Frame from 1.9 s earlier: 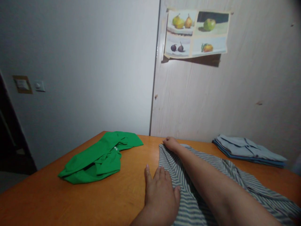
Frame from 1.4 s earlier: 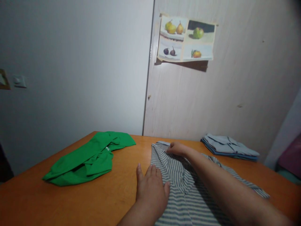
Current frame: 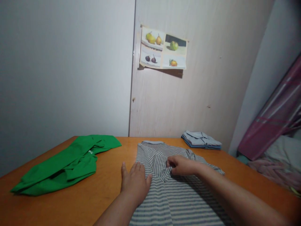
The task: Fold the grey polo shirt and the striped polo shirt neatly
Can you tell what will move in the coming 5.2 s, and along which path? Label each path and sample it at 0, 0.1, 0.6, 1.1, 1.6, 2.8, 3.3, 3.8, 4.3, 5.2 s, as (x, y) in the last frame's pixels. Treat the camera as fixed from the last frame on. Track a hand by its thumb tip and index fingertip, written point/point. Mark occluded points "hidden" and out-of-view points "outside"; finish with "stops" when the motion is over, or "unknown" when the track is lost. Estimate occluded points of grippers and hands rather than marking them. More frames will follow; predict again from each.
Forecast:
grey and white striped polo shirt: (176, 195) (177, 195) (176, 197) (175, 195) (175, 196) (184, 201) (183, 199) (185, 196) (187, 196) (193, 190)
left hand: (149, 173)/(145, 167) (150, 173)/(144, 167) (149, 173)/(144, 167) (149, 173)/(144, 167) (149, 174)/(144, 167) (162, 186)/(161, 171) (164, 193)/(164, 177) (170, 184)/(169, 177) (201, 159)/(198, 160) (202, 140)/(201, 142)
right hand: (175, 173)/(170, 169) (177, 173)/(173, 171) (183, 174)/(182, 175) (176, 160)/(173, 159) (183, 159)/(182, 157) (202, 157)/(206, 161) (207, 160)/(207, 163) (221, 167)/(219, 166) (216, 168)/(217, 166) (220, 192)/(222, 193)

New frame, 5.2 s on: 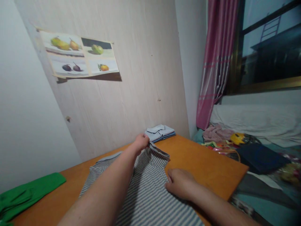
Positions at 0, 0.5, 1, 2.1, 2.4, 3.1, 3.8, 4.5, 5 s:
grey and white striped polo shirt: (143, 198) (132, 202) (113, 215) outside outside outside outside (104, 214) (103, 218)
left hand: (150, 139)/(150, 141) (132, 133)/(131, 134) (104, 172)/(103, 173) (123, 221)/(134, 212) (110, 223)/(123, 213) outside/(109, 225) (93, 206)/(98, 204) (111, 172)/(105, 174) (110, 164)/(109, 168)
right hand: (168, 184)/(171, 183) (156, 185)/(156, 184) (139, 225)/(136, 225) outside outside outside outside outside/(118, 225) outside/(119, 223)

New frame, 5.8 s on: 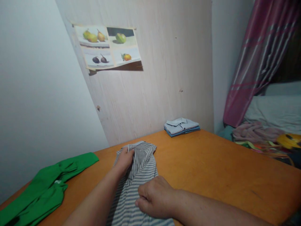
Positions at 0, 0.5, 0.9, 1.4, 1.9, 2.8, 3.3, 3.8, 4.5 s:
grey and white striped polo shirt: (132, 195) (129, 197) (129, 197) (136, 183) (142, 179) (142, 179) (130, 194) (128, 201) (130, 200)
left hand: (134, 151)/(135, 151) (126, 140)/(126, 141) (118, 160)/(115, 160) (144, 146)/(143, 146) (146, 142)/(145, 143) (152, 148)/(154, 147) (120, 143)/(121, 145) unknown
right hand: (137, 206)/(145, 202) (138, 206)/(143, 201) (139, 207)/(144, 202) (139, 210)/(142, 202) (136, 209)/(143, 202) (138, 207)/(143, 202) (143, 204)/(145, 203) stops

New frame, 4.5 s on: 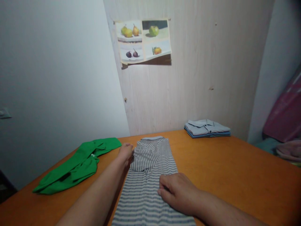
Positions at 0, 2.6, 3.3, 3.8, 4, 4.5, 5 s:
grey and white striped polo shirt: (148, 185) (148, 184) (149, 186) (150, 183) (151, 187) (154, 211) outside
left hand: (136, 146)/(133, 149) (134, 147)/(135, 148) (144, 166)/(141, 153) (153, 170)/(150, 155) (154, 173)/(151, 158) (154, 179)/(154, 173) outside
right hand: (162, 191)/(164, 192) (162, 192)/(164, 192) (162, 191)/(164, 192) (159, 183)/(159, 171) (158, 197)/(158, 172) (160, 195)/(159, 171) outside/(161, 221)

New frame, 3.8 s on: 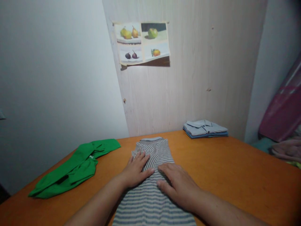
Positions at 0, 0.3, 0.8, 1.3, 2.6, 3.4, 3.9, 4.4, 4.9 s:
grey and white striped polo shirt: (150, 185) (151, 188) (154, 213) outside outside outside outside outside (151, 220)
left hand: (153, 171)/(149, 156) (154, 175)/(151, 159) (154, 181)/(154, 174) outside outside unknown
right hand: (159, 184)/(159, 172) (158, 199)/(157, 173) (160, 197)/(159, 172) outside/(161, 223) outside unknown

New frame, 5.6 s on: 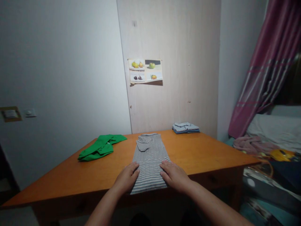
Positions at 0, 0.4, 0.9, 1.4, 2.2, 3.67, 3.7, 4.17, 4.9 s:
left hand: (141, 172)/(141, 167) (141, 172)/(141, 167) (131, 166)/(131, 158) (129, 165)/(129, 158) (130, 167)/(129, 159) (132, 166)/(132, 159) (132, 166)/(132, 160) (133, 166)/(134, 164) (132, 203)/(138, 172)
right hand: (162, 175)/(159, 166) (161, 175)/(160, 167) (162, 175)/(160, 166) (162, 175)/(161, 166) (162, 174)/(160, 166) (163, 170)/(161, 165) (164, 169)/(161, 164) (165, 182)/(162, 167) (175, 190)/(164, 177)

